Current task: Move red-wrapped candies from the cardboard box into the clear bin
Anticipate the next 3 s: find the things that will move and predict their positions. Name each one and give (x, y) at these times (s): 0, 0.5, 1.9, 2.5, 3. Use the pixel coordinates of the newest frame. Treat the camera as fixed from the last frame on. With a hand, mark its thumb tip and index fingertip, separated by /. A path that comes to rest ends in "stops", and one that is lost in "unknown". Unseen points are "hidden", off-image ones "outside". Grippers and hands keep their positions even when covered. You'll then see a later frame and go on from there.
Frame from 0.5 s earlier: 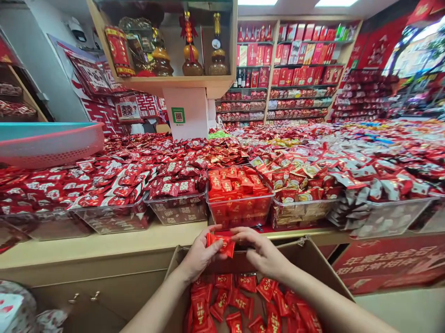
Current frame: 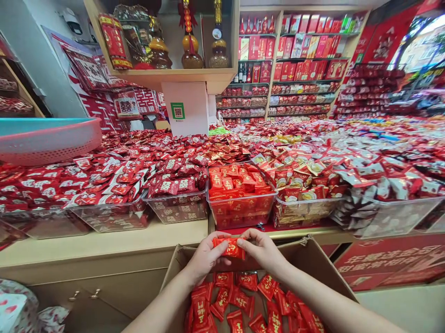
red-wrapped candy bunch: (229, 248) (230, 251) (232, 236) (214, 168) (211, 171)
left hand: (229, 242)/(230, 238) (224, 241)/(234, 239) (210, 229)/(218, 239) (213, 233)/(212, 239) (214, 233)/(212, 238)
right hand: (238, 242)/(242, 244) (243, 244)/(241, 247) (239, 247)/(236, 241) (215, 171)/(216, 164) (214, 172)/(209, 171)

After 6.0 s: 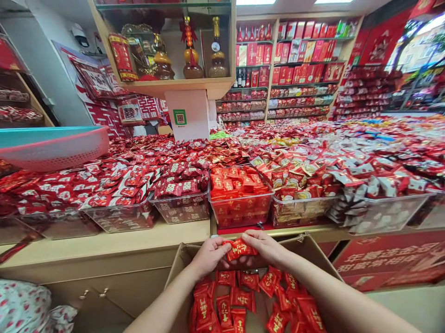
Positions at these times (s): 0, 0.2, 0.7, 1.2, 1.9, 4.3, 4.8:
red-wrapped candy bunch: (239, 249) (238, 244) (236, 251) (233, 250) (238, 239) hidden hidden
left hand: (233, 244)/(237, 247) (232, 242)/(234, 244) (237, 256)/(239, 255) (236, 249)/(240, 251) (209, 227)/(213, 235) (210, 231)/(212, 241) (210, 232)/(219, 231)
right hand: (241, 237)/(239, 245) (239, 246)/(240, 244) (239, 254)/(241, 252) (237, 246)/(238, 238) (240, 248)/(231, 233) unknown

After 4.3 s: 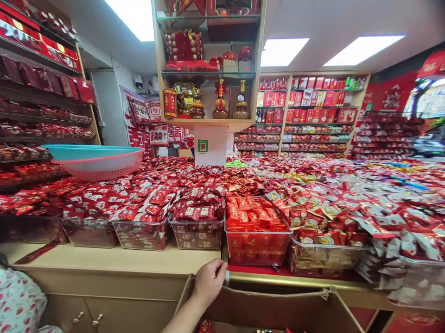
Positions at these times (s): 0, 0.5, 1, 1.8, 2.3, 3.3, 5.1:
red-wrapped candy bunch: hidden (235, 315) (252, 291) (254, 283) (251, 284) (243, 270) hidden
left hand: (224, 262)/(225, 274) (226, 262)/(234, 264) (248, 275)/(250, 280) (253, 281)/(251, 267) (252, 284)/(251, 277) (231, 259)/(238, 270) unknown

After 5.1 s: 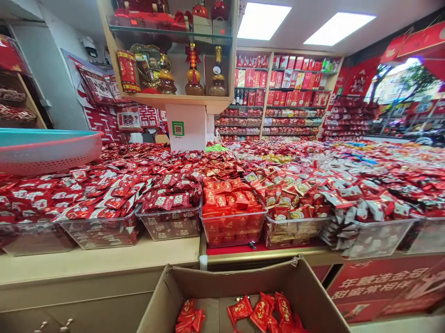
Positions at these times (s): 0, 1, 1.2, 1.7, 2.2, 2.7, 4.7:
red-wrapped candy bunch: hidden hidden (225, 306) (226, 282) (232, 277) (219, 279) hidden

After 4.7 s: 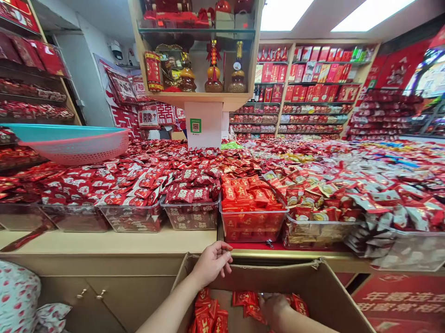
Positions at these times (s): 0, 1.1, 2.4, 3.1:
red-wrapped candy bunch: hidden (242, 260) (240, 254) (244, 250)
left hand: (232, 252)/(232, 251) (240, 252)/(240, 259) (245, 259)/(241, 247) (222, 239)/(225, 238)
right hand: outside/(259, 301) (254, 251)/(255, 258) (246, 271)/(247, 255) (258, 265)/(243, 248)

